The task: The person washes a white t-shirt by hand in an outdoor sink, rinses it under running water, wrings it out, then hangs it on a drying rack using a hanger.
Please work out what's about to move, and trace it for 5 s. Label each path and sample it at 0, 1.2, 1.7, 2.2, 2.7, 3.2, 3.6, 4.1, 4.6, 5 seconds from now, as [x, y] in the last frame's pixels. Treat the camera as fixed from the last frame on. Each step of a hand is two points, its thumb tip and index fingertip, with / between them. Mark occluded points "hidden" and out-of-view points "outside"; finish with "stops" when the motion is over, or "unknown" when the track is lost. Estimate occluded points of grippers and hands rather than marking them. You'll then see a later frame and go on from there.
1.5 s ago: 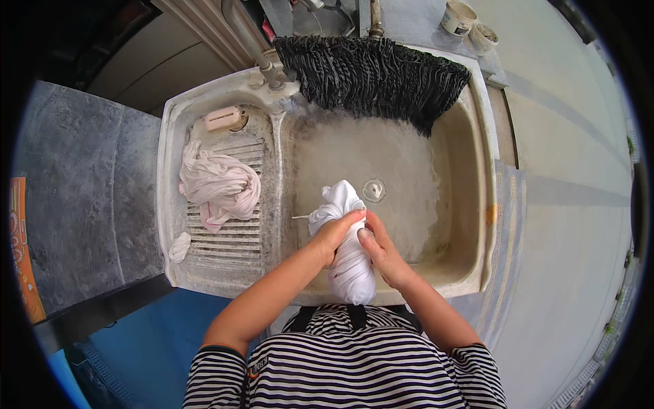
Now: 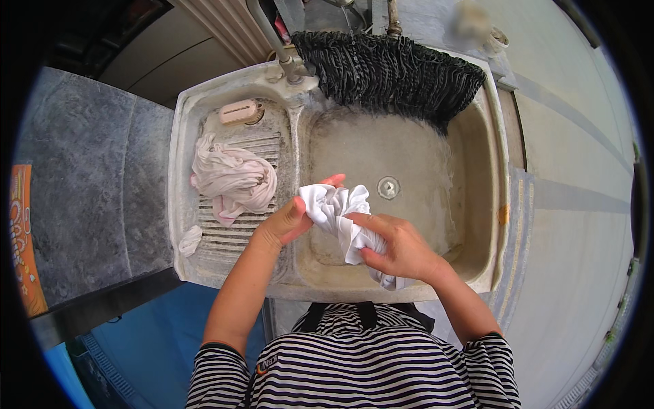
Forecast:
white polo shirt: [349, 227] [338, 297] [364, 167] [301, 293] [346, 266] [297, 245] [290, 253] [312, 258] [247, 287] [299, 226]
left hand: [313, 206]/[343, 179] [361, 289]/[339, 292] [266, 224]/[248, 229] [361, 207]/[344, 210] [390, 206]/[388, 199] [281, 163]/[285, 153] [307, 249]/[280, 226] [360, 359]/[359, 364] [265, 207]/[252, 203] [310, 196]/[288, 188]
right hand: [365, 254]/[349, 218] [402, 251]/[313, 281] [310, 225]/[303, 174] [313, 278]/[309, 262] [331, 277]/[333, 274] [313, 289]/[288, 283] [345, 251]/[314, 256] [348, 204]/[271, 224] [251, 317]/[217, 288] [290, 274]/[281, 266]

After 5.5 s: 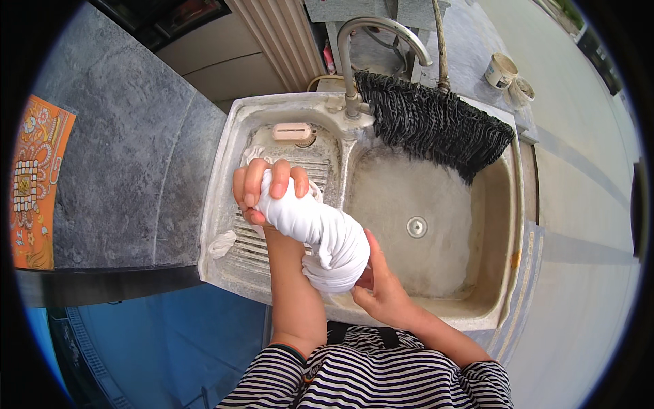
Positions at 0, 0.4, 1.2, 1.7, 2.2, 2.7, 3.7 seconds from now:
white polo shirt: [319, 233] [364, 222] [402, 201] [444, 212] [424, 233] [394, 235] [386, 236]
left hand: [266, 224]/[248, 209] [372, 303]/[345, 299] [322, 199]/[316, 201] [363, 171]/[349, 181] [437, 205]/[410, 195] [416, 218]/[402, 209] [431, 291]/[426, 286]
right hand: [346, 277]/[350, 241] [369, 238]/[318, 249] [413, 229]/[421, 171] [443, 262]/[472, 174] [409, 298]/[417, 291] [365, 272]/[364, 263] [387, 230]/[356, 233]

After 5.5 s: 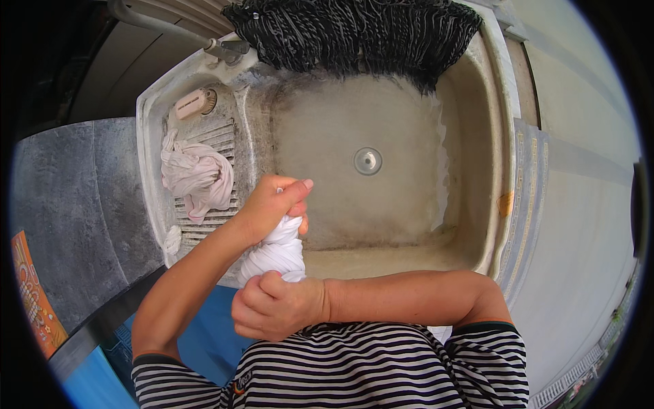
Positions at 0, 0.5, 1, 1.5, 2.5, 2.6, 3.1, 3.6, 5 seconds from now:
white polo shirt: [276, 256] [278, 283] [242, 362] outside outside outside outside outside outside
left hand: [311, 182]/[291, 208] [301, 214]/[289, 239] [215, 341]/[229, 335] outside outside outside outside outside outside
right hand: [249, 314]/[253, 305] [260, 328]/[263, 322] [265, 397]/[258, 395] outside outside outside outside outside outside

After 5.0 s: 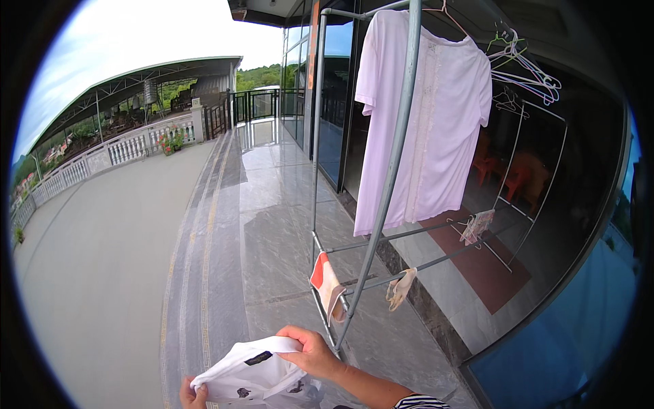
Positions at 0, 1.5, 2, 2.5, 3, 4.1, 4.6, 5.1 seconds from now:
white polo shirt: [261, 380] [234, 168] [271, 127] [305, 143] [348, 135] [411, 147] [440, 169] [457, 159]
pale pink clothes hanger: [470, 233] [470, 233] [470, 233] [470, 233] [470, 233] [470, 233] [470, 233] [451, 216]
left hand: [211, 386]/[206, 378] [222, 160]/[225, 158] [253, 124]/[252, 122] [299, 138]/[301, 138] [342, 131]/[343, 130] [411, 144]/[411, 144] [436, 157]/[435, 155] [453, 152]/[453, 152]
right hand: [280, 353]/[276, 343] [253, 174]/[252, 172] [285, 124]/[285, 119] [316, 145]/[317, 144] [357, 140]/[358, 138] [431, 175]/[432, 180] [470, 202]/[468, 210] [458, 189]/[454, 189]

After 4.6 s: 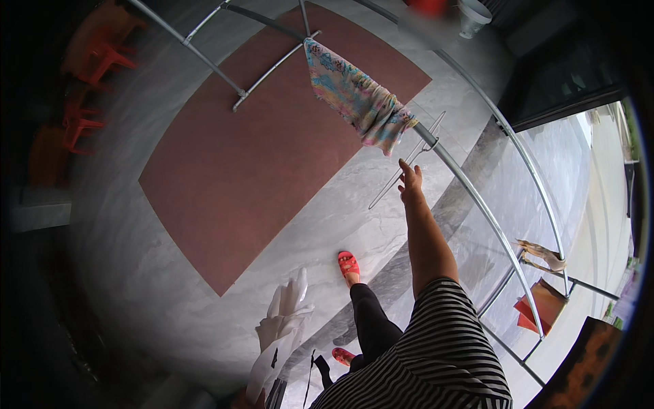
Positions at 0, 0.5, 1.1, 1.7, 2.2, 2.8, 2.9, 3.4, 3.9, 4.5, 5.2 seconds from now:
white polo shirt: [280, 332] [233, 310] outside outside outside outside outside outside outside hidden hidden
pale pink clothes hanger: [412, 158] [432, 224] [298, 334] [164, 397] [180, 404] outside outside outside outside outside hidden
left hand: [265, 390]/[245, 387] [194, 359]/[187, 354] outside unknown
right hand: [398, 162]/[412, 169] [435, 243]/[433, 261] outside outside unknown

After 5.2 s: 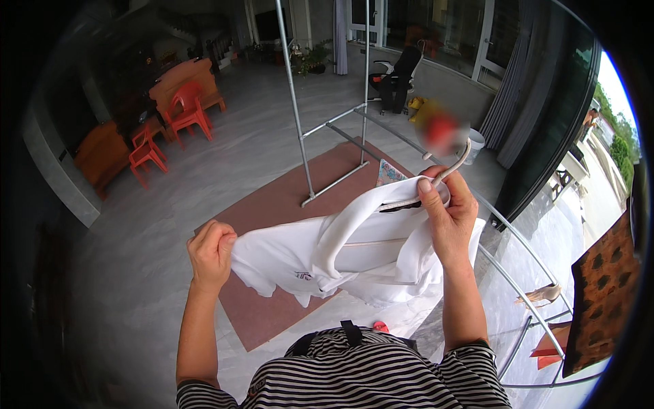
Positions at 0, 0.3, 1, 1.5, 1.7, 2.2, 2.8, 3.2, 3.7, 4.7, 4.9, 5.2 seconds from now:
white polo shirt: [353, 254] [364, 265] [431, 273] [483, 191] [502, 162] [497, 43] outside [475, 24] [457, 57] [509, 124] stops
pale pink clothes hanger: [404, 204] [377, 207] [494, 206] [590, 87] [606, 77] hidden hidden hidden hidden hidden hidden hidden
left hand: [245, 234]/[233, 231] [329, 231]/[322, 215] [422, 224]/[417, 206] [562, 69]/[551, 54] unknown
right hand: [419, 182]/[423, 182] [373, 200]/[377, 191] [487, 189]/[494, 177] [590, 144]/[602, 131] [597, 112]/[601, 105] unknown

